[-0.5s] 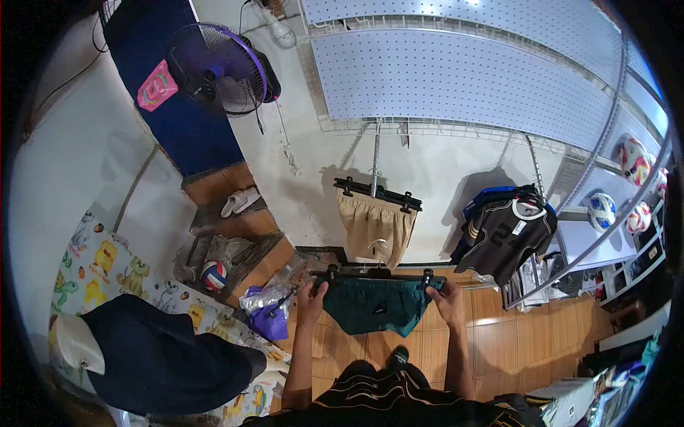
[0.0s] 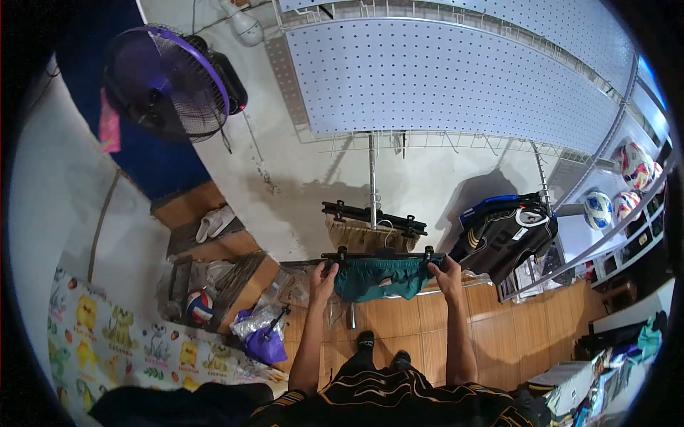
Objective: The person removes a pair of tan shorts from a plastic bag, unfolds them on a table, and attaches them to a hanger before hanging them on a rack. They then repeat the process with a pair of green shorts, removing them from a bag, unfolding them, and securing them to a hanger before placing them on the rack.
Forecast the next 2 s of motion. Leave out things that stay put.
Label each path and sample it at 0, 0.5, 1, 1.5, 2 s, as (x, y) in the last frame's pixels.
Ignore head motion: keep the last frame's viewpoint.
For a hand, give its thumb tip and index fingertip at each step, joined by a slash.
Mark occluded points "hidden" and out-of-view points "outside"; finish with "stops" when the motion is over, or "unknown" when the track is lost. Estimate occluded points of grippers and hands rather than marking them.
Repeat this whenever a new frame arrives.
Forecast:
green shorts on a black clip hanger: (384, 275) (377, 265) (377, 246) (377, 246) hidden
left hand: (335, 263)/(335, 263) (330, 252)/(330, 250) (393, 374)/(391, 363) (423, 422)/(419, 418) outside
right hand: (429, 264)/(431, 260) (418, 259)/(424, 255) (407, 413)/(403, 412) outside outside

